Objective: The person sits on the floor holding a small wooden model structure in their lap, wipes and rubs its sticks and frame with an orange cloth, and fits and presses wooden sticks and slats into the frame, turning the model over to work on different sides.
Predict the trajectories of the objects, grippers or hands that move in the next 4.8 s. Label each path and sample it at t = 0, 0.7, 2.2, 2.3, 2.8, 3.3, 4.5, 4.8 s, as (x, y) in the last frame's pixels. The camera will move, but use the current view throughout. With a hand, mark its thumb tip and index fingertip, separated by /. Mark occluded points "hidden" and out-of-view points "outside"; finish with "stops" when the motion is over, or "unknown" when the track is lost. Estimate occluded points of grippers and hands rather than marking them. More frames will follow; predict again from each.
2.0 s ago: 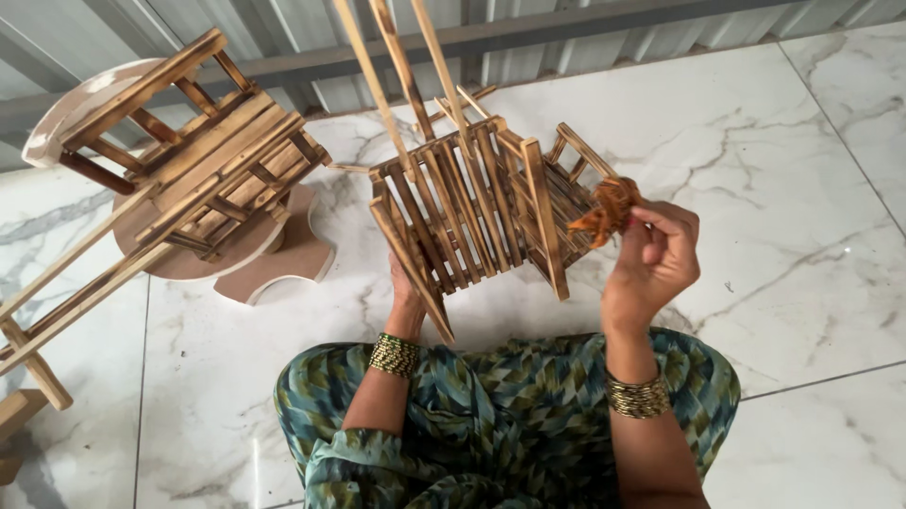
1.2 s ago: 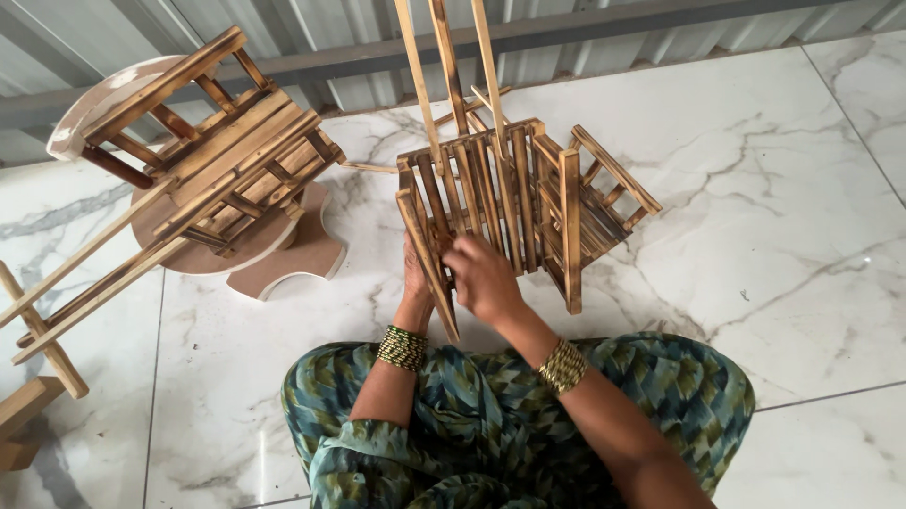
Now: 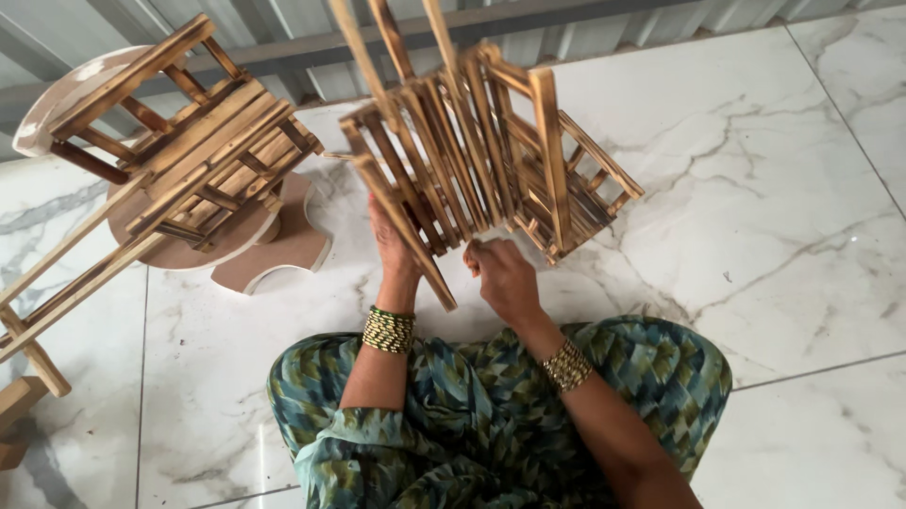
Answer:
slatted wooden model cart with long poles: (450, 163) (467, 187) (490, 227) (491, 222) (497, 233) (492, 228) (482, 238) (491, 235)
orange cloth: (471, 256) (468, 180) (528, 16) (523, 75) (494, 9) (452, 179) (476, 134) (480, 106)
left hand: (378, 198)/(397, 185) (395, 216)/(436, 211) (413, 238)/(441, 243) (412, 238)/(441, 242) (419, 242)/(448, 245) (416, 236)/(445, 240) (412, 242)/(443, 248) (416, 246)/(447, 251)
right hand: (485, 250)/(478, 247) (490, 191)/(480, 174) (550, 16)/(545, 17) (532, 85)/(526, 80) (524, 14)/(503, 8) (450, 192)/(435, 168) (498, 151)/(472, 123) (522, 17)/outside

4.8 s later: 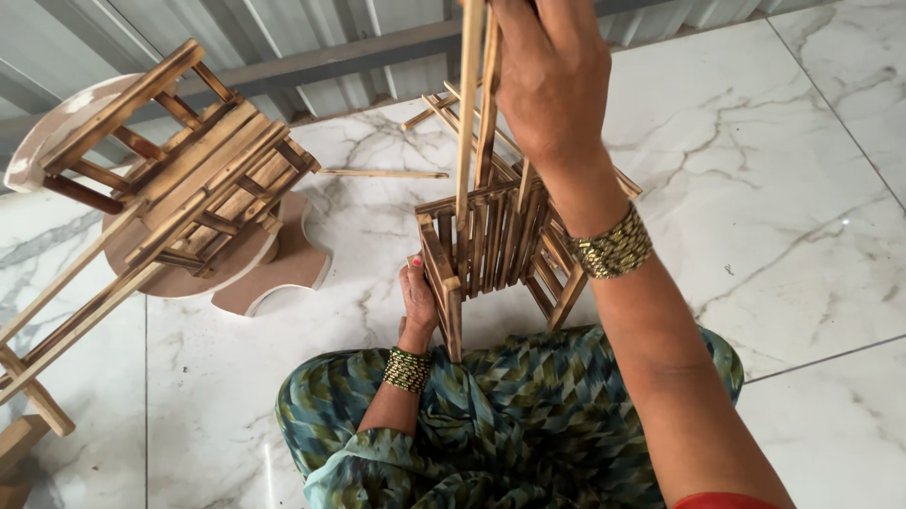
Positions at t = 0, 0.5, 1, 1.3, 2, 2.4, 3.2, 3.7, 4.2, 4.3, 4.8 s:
slatted wooden model cart with long poles: (488, 240) (476, 233) (463, 223) (451, 185) (467, 196) (447, 176) (472, 186) (472, 178) (476, 208) (458, 186) (443, 201)
orange cloth: (472, 114) (477, 60) (454, 157) (461, 242) (443, 266) (417, 215) hidden hidden (450, 172) (450, 179) (451, 210)
left hand: (414, 256)/(446, 259) (404, 250)/(440, 256) (399, 245)/(432, 240) (387, 234)/(412, 231) (402, 223)/(411, 204) (395, 221)/(408, 201) (401, 214)/(434, 216) (394, 207)/(432, 213) (398, 225)/(440, 224) (384, 223)/(427, 224) (372, 234)/(413, 231)
right hand: (510, 25)/outside (512, 103)/(489, 83) (474, 181)/(463, 171) (477, 259)/(463, 245) (450, 278)/(443, 273) (431, 230)/(421, 215) (464, 276)/(455, 268) (465, 267)/(449, 250) (475, 192)/(468, 174) (478, 221)/(465, 207) (482, 175)/(468, 130)

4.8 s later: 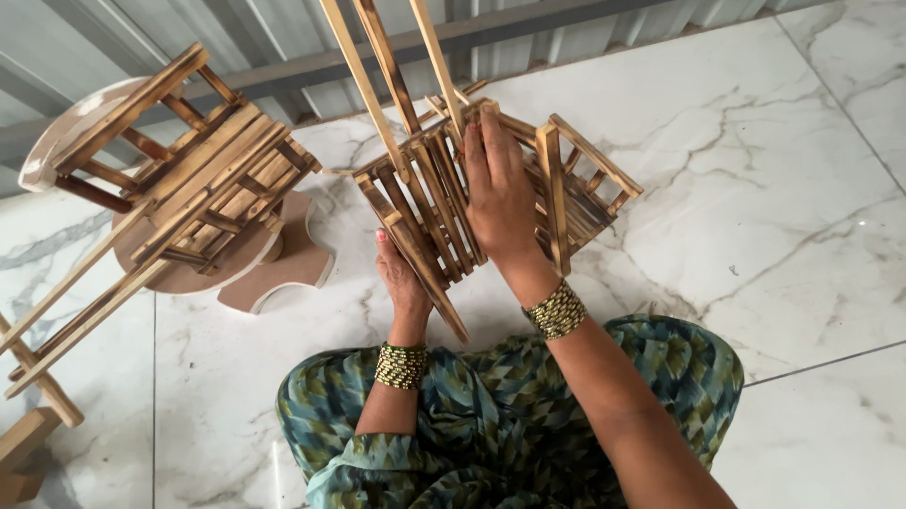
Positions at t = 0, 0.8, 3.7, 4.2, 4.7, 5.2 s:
slatted wooden model cart with long poles: (447, 201) (438, 172) (488, 245) (487, 244) (483, 243) (469, 239)
orange cloth: (455, 210) (457, 255) hidden (472, 65) (497, 175) (481, 155)
left hand: (377, 234)/(417, 231) (371, 220)/(409, 218) (416, 252)/(449, 259) (417, 251)/(449, 253) (413, 246)/(442, 251) (403, 251)/(436, 249)
right hand: (485, 175)/(471, 131) (465, 261)/(461, 251) unknown

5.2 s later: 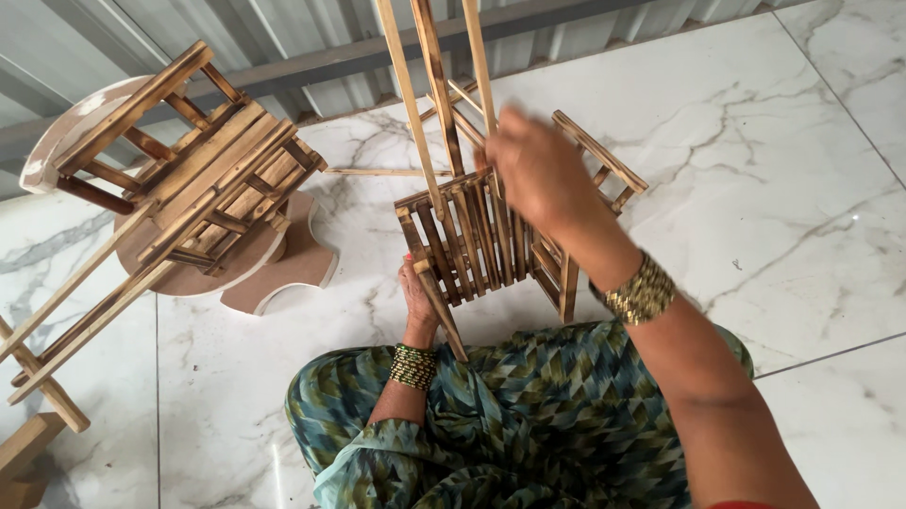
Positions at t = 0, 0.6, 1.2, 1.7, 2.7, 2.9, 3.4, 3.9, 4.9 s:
slatted wooden model cart with long poles: (470, 238) (456, 233) (457, 230) (437, 212) (459, 205) (458, 209) (465, 204) (480, 211) (499, 235)
orange cloth: (483, 153) (510, 174) (524, 176) hidden hidden (466, 215) (447, 217) (446, 174) (442, 41)
left hand: (404, 250)/(436, 248) (400, 257)/(425, 237) (400, 257)/(421, 237) (379, 242)/(405, 230) (397, 228)/(431, 231) (396, 229)/(429, 230) (401, 230)/(436, 231) (411, 226)/(444, 235) (430, 241)/(462, 252)
right hand: (496, 144)/(496, 160) (536, 189)/(529, 178) (538, 199)/(534, 179) (526, 212)/(524, 211) (473, 257)/(463, 245) (473, 218)/(466, 214) (472, 228)/(458, 211) (465, 263)/(447, 241) (476, 49)/(467, 46)

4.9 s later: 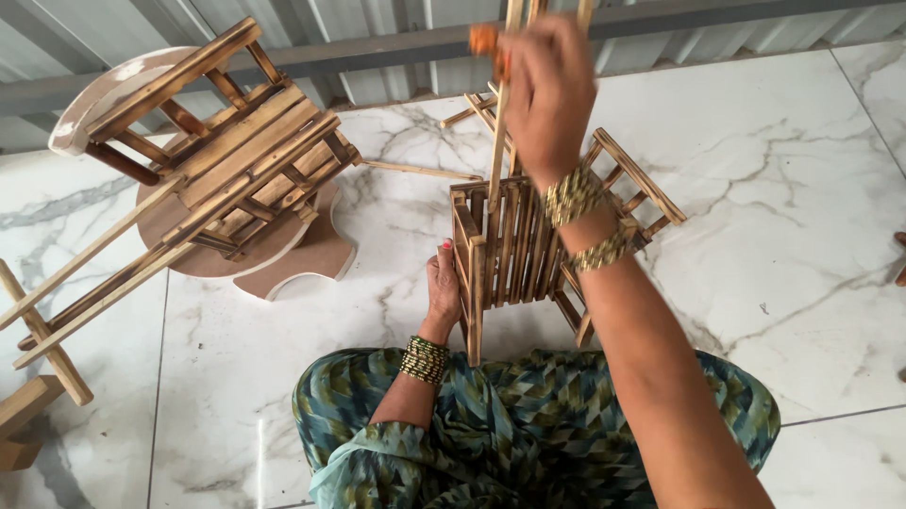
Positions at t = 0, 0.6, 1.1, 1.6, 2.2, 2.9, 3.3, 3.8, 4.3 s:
slatted wooden model cart with long poles: (515, 243) (512, 241) (501, 248) (491, 237) (494, 235) (490, 208) (488, 207) (486, 214) (474, 204)
orange cloth: (487, 42) (479, 61) (473, 76) (494, 115) (482, 198) (472, 271) (487, 241) (507, 202) (515, 226)
left hand: (445, 240)/(476, 255) (438, 239)/(468, 252) (430, 239)/(460, 255) (421, 238)/(454, 247) (423, 233)/(452, 245) (421, 224)/(457, 236) (421, 220)/(454, 231) (418, 226)/(452, 235) (409, 222)/(442, 228)
right hand: (521, 55)/(512, 50) (520, 8)/(512, 19) (500, 71)/(489, 62) (516, 125)/(493, 115) (508, 192)/(501, 188) (483, 268)/(476, 260) (475, 288)/(465, 279) (520, 239)/(512, 209) (517, 259)/(509, 244)

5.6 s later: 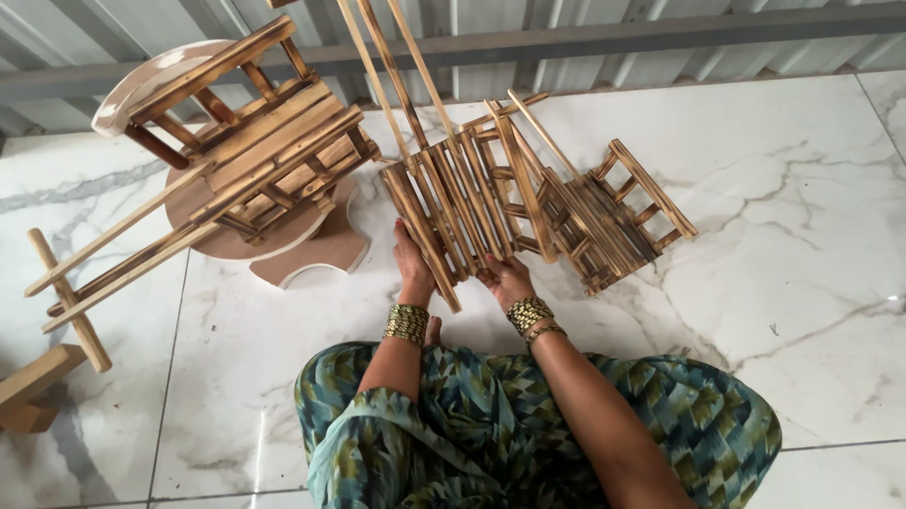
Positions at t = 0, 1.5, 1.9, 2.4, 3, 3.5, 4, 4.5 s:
slatted wooden model cart with long poles: (453, 205) (415, 178) (414, 183) (407, 172) stops
slatted wooden model cart with long poles: (606, 229) (606, 229) (609, 235) (591, 235) (553, 259) (518, 238) (510, 251) (511, 240)
orange cloth: (483, 269) (454, 264) (604, 179) hidden hidden (482, 261) (463, 170) (492, 160)
left hand: (391, 209)/(424, 210) (349, 182)/(367, 184) (349, 188)/(353, 184) (390, 235)/(352, 245) (526, 188)/(485, 169) (484, 192)/(480, 181) (480, 215)/(481, 191) (484, 199)/(490, 171)
right hand: (479, 241)/(486, 245) (451, 254)/(443, 247) (560, 205)/(581, 191) (546, 203)/(551, 204) (519, 268)/(529, 255) (463, 298)/(474, 269) (482, 171)/(481, 162) (493, 172)/(480, 158)

